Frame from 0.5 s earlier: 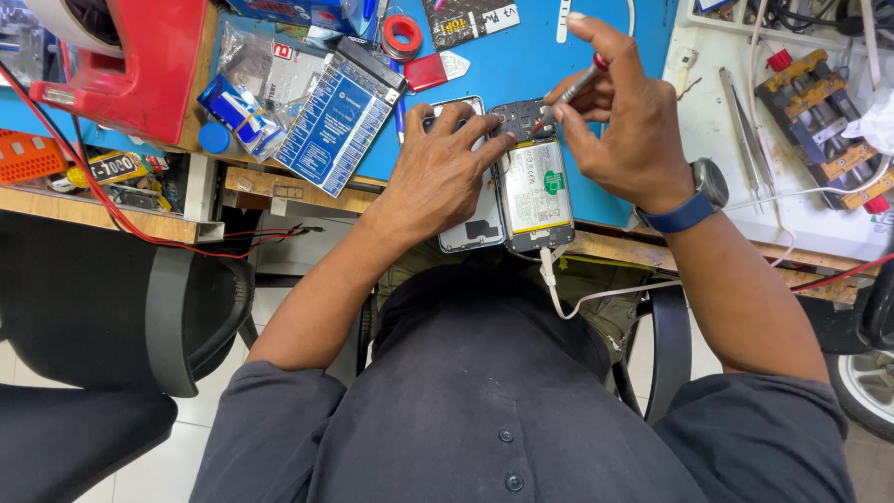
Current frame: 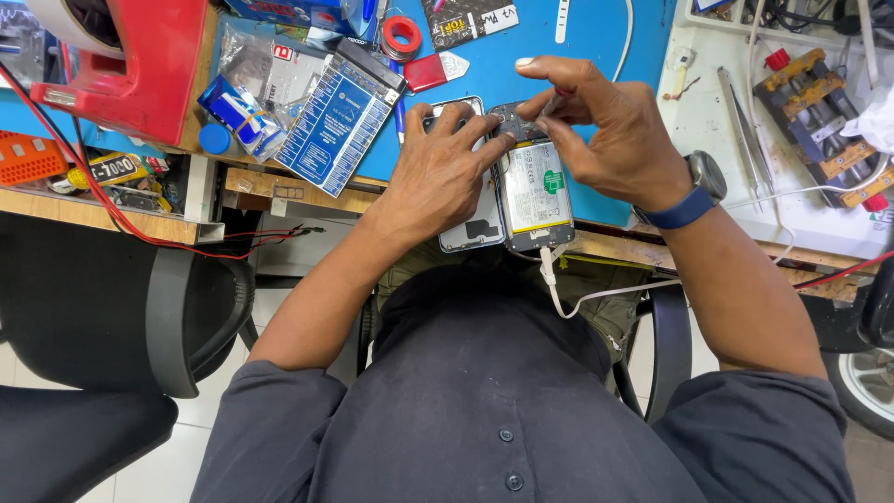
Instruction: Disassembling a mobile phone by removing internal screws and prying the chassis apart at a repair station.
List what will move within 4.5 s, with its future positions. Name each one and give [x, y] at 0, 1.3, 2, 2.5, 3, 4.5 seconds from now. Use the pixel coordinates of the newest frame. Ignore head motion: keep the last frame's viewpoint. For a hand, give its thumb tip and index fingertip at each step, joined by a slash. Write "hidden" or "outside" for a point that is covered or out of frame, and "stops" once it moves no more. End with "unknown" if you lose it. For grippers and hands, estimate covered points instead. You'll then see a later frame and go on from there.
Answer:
silver precision screwdriver with red cap: [550, 103] [556, 98] [633, 21] [618, 53] [598, 69] [614, 82]
left hand: [477, 161]/[510, 131] [481, 165]/[513, 132] [484, 166]/[513, 132] [509, 125]/[512, 109] [531, 124]/[529, 116] [518, 155]/[538, 129]
right hand: [542, 121]/[526, 67] [538, 117]/[534, 57] [606, 25]/outside [598, 61]/outside [584, 77]/[617, 4] [585, 92]/[637, 3]

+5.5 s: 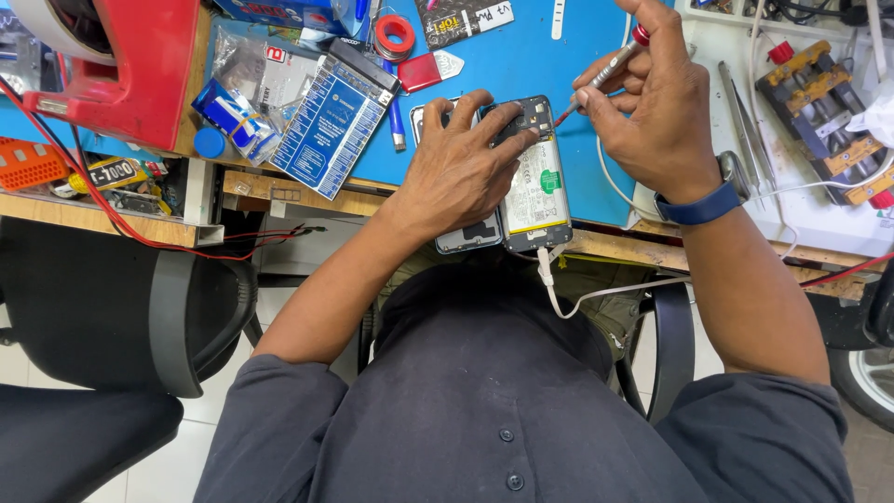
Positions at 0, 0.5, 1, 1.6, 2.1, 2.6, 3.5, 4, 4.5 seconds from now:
silver precision screwdriver with red cap: [602, 78] [613, 72] [610, 71] [611, 71] [610, 73] [595, 84] [575, 98] [576, 99] [583, 93]
right hand: [575, 88]/[616, 3] [584, 74]/outside [584, 71]/outside [585, 72]/outside [585, 75]/outside [570, 91]/[609, 11] [556, 104]/[556, 53] [559, 105]/[561, 54] [560, 115]/[583, 27]

